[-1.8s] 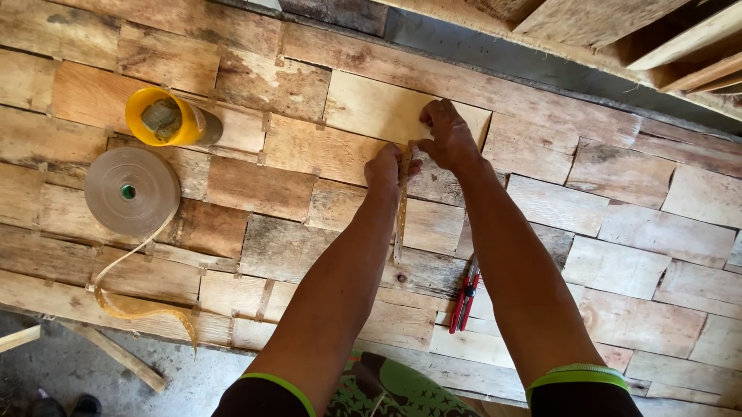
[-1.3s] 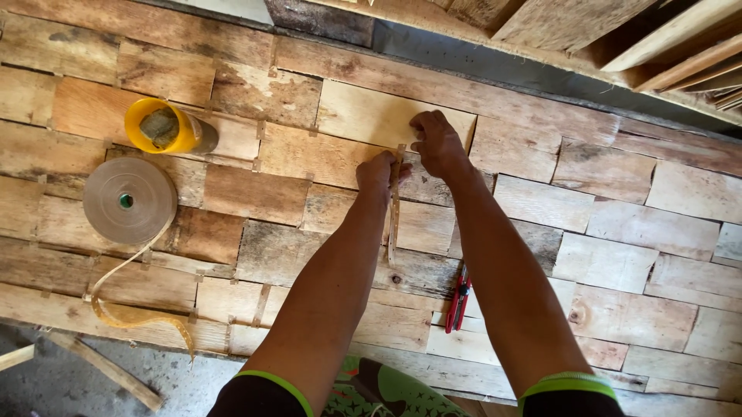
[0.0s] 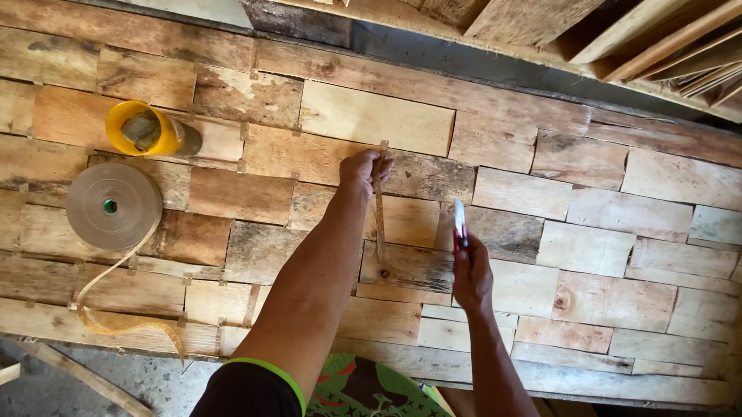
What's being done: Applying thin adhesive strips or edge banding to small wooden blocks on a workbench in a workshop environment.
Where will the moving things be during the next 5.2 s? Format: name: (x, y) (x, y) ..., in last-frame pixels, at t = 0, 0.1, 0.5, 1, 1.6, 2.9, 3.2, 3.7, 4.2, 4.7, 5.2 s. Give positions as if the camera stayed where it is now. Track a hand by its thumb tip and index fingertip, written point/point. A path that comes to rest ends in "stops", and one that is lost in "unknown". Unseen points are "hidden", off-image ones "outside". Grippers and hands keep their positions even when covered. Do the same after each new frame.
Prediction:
red utility knife: (461, 237) (451, 213) (409, 156) (407, 155) (410, 158) (479, 181) stops
strip of brown paper tape: (379, 206) (380, 208) (379, 205) (380, 205) (380, 203) (213, 298) (229, 299) (251, 313) (292, 311) (265, 356) outside
left hand: (376, 153)/(384, 155) (375, 153)/(383, 154) (375, 153)/(382, 155) (375, 150)/(382, 153) (377, 148)/(383, 149) (163, 289)/(176, 283) (185, 291)/(197, 286) (237, 306)/(253, 301) (287, 320)/(293, 313) (263, 373)/(264, 363) outside
right hand: (461, 252)/(462, 236) (449, 226)/(459, 207) (413, 172)/(421, 150) (418, 167)/(420, 148) (415, 173)/(419, 153) (362, 217)/(373, 166) (366, 228)/(373, 184) (370, 234)/(379, 224) (374, 276)/(381, 241) (379, 272)/(385, 243) (375, 278)/(382, 249)

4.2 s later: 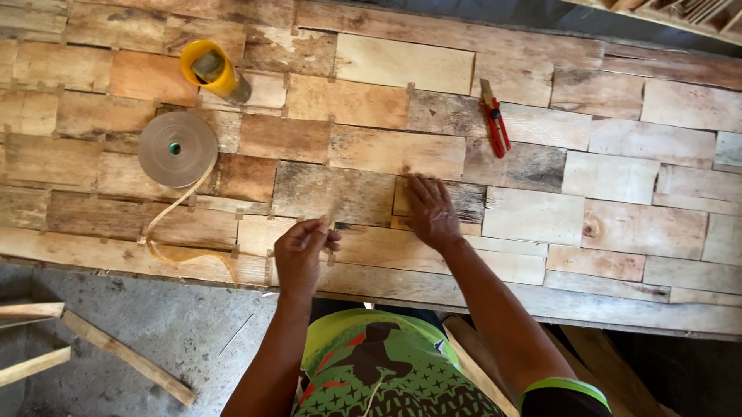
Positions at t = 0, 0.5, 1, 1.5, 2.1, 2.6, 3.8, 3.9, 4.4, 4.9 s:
strip of brown paper tape: (330, 220) (308, 250) (253, 296) (303, 298) (400, 207) (408, 208) (390, 210) (396, 204) (398, 206) (375, 201)
left hand: (326, 226)/(331, 224) (306, 265)/(307, 259) (234, 301)/(232, 294) (294, 304)/(299, 294) (400, 212)/(402, 211) (405, 211)/(406, 205) (379, 200)/(378, 181) (386, 211)/(387, 196) (398, 209)/(397, 210) (376, 199)/(380, 203)
right hand: (401, 221)/(406, 185) (406, 218)/(410, 189) (402, 224)/(407, 195) (403, 222)/(407, 196) (413, 186)/(406, 190) (409, 204)/(412, 199) (414, 204)/(410, 204) (414, 199)/(406, 201) (408, 200)/(402, 201) (378, 199)/(380, 197)

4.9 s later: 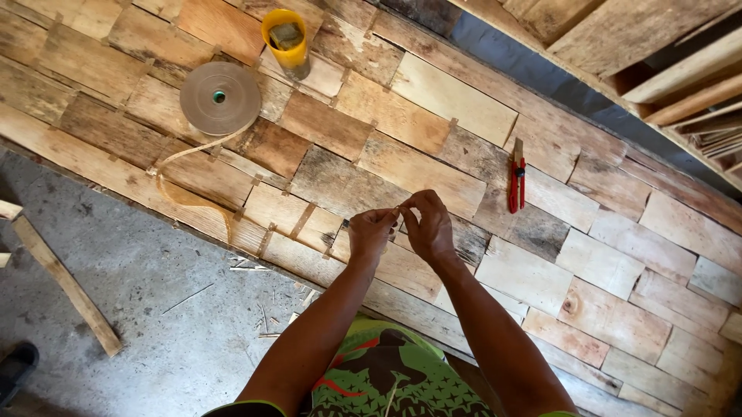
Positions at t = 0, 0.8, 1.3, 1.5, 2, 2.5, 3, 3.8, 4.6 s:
yellow cup with sponge: (286, 42) (286, 42) (285, 44) (320, 45) (407, 97) (414, 103) stops
strip of brown paper tape: (398, 211) (294, 255) (237, 254) (228, 228) (268, 184) (333, 147) (415, 99) (368, 124) (368, 120)
left hand: (398, 209)/(398, 215) (301, 259)/(288, 226) (208, 264)/(199, 229) (222, 244)/(217, 210) (245, 194)/(250, 205) (330, 134)/(318, 111) (402, 92)/(391, 83) (412, 85)/(376, 74) (410, 88)/(407, 91)
right hand: (404, 209)/(407, 208) (267, 84)/outside (271, 62)/(287, 0) (310, 60)/(330, 3) (395, 108)/(423, 69) (408, 114)/(439, 78) (428, 95)/(437, 85) (442, 81)/(439, 86) (426, 90)/(426, 88)

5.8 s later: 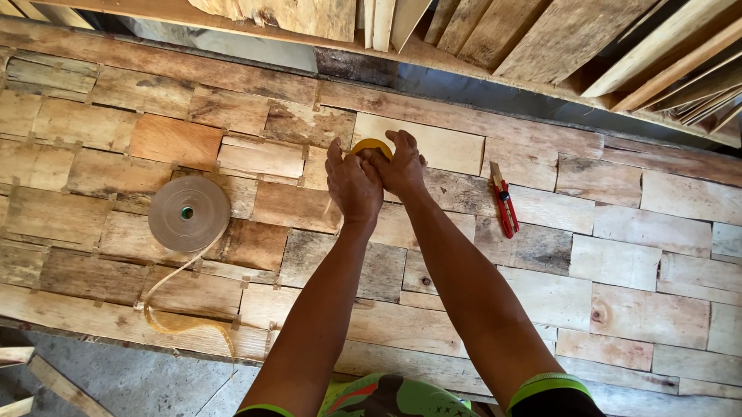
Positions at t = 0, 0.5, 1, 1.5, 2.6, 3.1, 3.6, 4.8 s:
strip of brown paper tape: (333, 203) (348, 201) (364, 231) (343, 262) (347, 253) (350, 256) (346, 263) (382, 282)
small piece of brown tape: hidden (381, 174) (416, 201) (419, 243) (413, 246) (414, 244) (414, 245) hidden
left hand: (365, 155)/(358, 159) (359, 194)/(357, 192) (374, 225)/(371, 223) (402, 260)/(376, 230) (415, 247)/(369, 215) (414, 246)/(365, 219) (422, 253)/(361, 223) (340, 333)/(329, 260)
right hand: (366, 154)/(390, 135) (379, 178)/(380, 169) (425, 198)/(425, 201) (421, 245)/(420, 244) (420, 245)/(414, 245) (414, 244)/(424, 230) (415, 241)/(427, 229) (422, 240)/(414, 235)

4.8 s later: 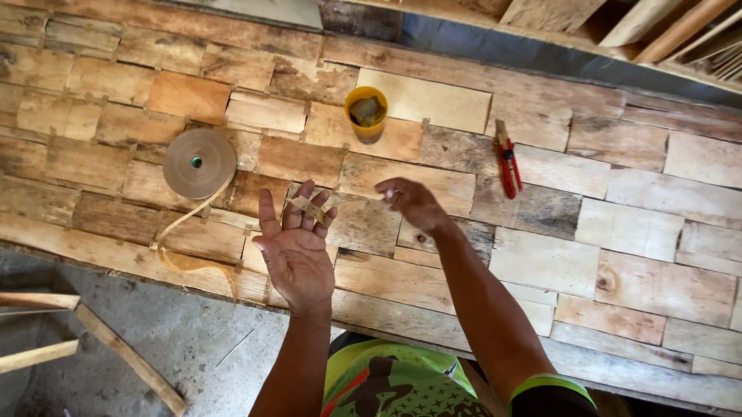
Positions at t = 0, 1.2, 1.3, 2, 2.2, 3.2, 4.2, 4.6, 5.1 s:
strip of brown paper tape: (308, 208) (321, 230) (320, 225) (355, 174) (388, 131) (353, 124) (377, 129) (445, 93) (268, 53)
left hand: (253, 241)/(264, 189) (249, 295)/(241, 219) (239, 292)/(232, 214) (272, 221)/(240, 159) (285, 190)/(232, 156) (347, 136)/(336, 133) (359, 119)/(319, 140) (356, 117)/(325, 141) (328, 143)/(327, 134)
right hand: (386, 196)/(381, 192) (371, 234)/(376, 227) (377, 229)/(383, 222) (425, 163)/(436, 151) (438, 121)/(441, 117) (366, 123)/(381, 111) (419, 131)/(428, 116) (475, 93)/(483, 80) (308, 53)/(323, 39)

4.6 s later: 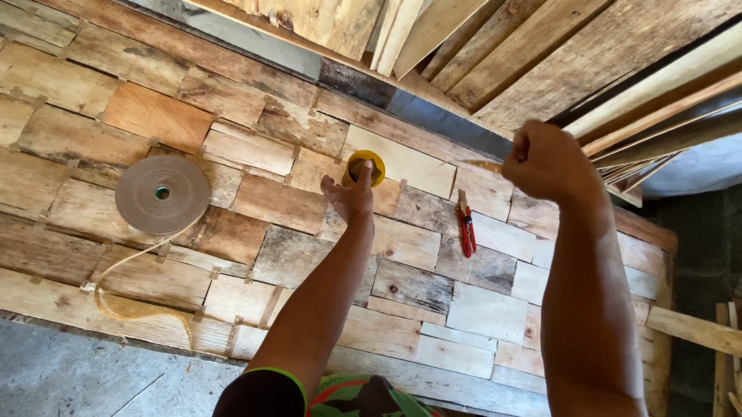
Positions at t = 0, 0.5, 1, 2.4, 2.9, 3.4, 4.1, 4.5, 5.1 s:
yellow cup with sponge: (364, 169) (364, 169) (364, 169) (364, 169) (364, 169) (364, 169) (361, 168) (336, 152) (256, 173)
strip of brown paper tape: (481, 164) (333, 102) (356, 158) (378, 175) (367, 178) (351, 181) (267, 222) (149, 277) (186, 289)
left hand: (368, 163)/(324, 179) (349, 187)/(331, 173) (372, 161)/(328, 169) (375, 192)/(376, 184) (365, 180)/(362, 189) (352, 178)/(351, 193) (269, 228)/(271, 230) (157, 293)/(161, 296) (191, 303)/(191, 304)
right hand: (508, 169)/(517, 161) (374, 110)/(392, 101) (372, 167)/(392, 161) (389, 172)/(389, 162) (381, 162)/(376, 145) (353, 171)/(378, 149) (344, 191)/(369, 137) (321, 168)/(343, 121) (246, 195)/(250, 145)

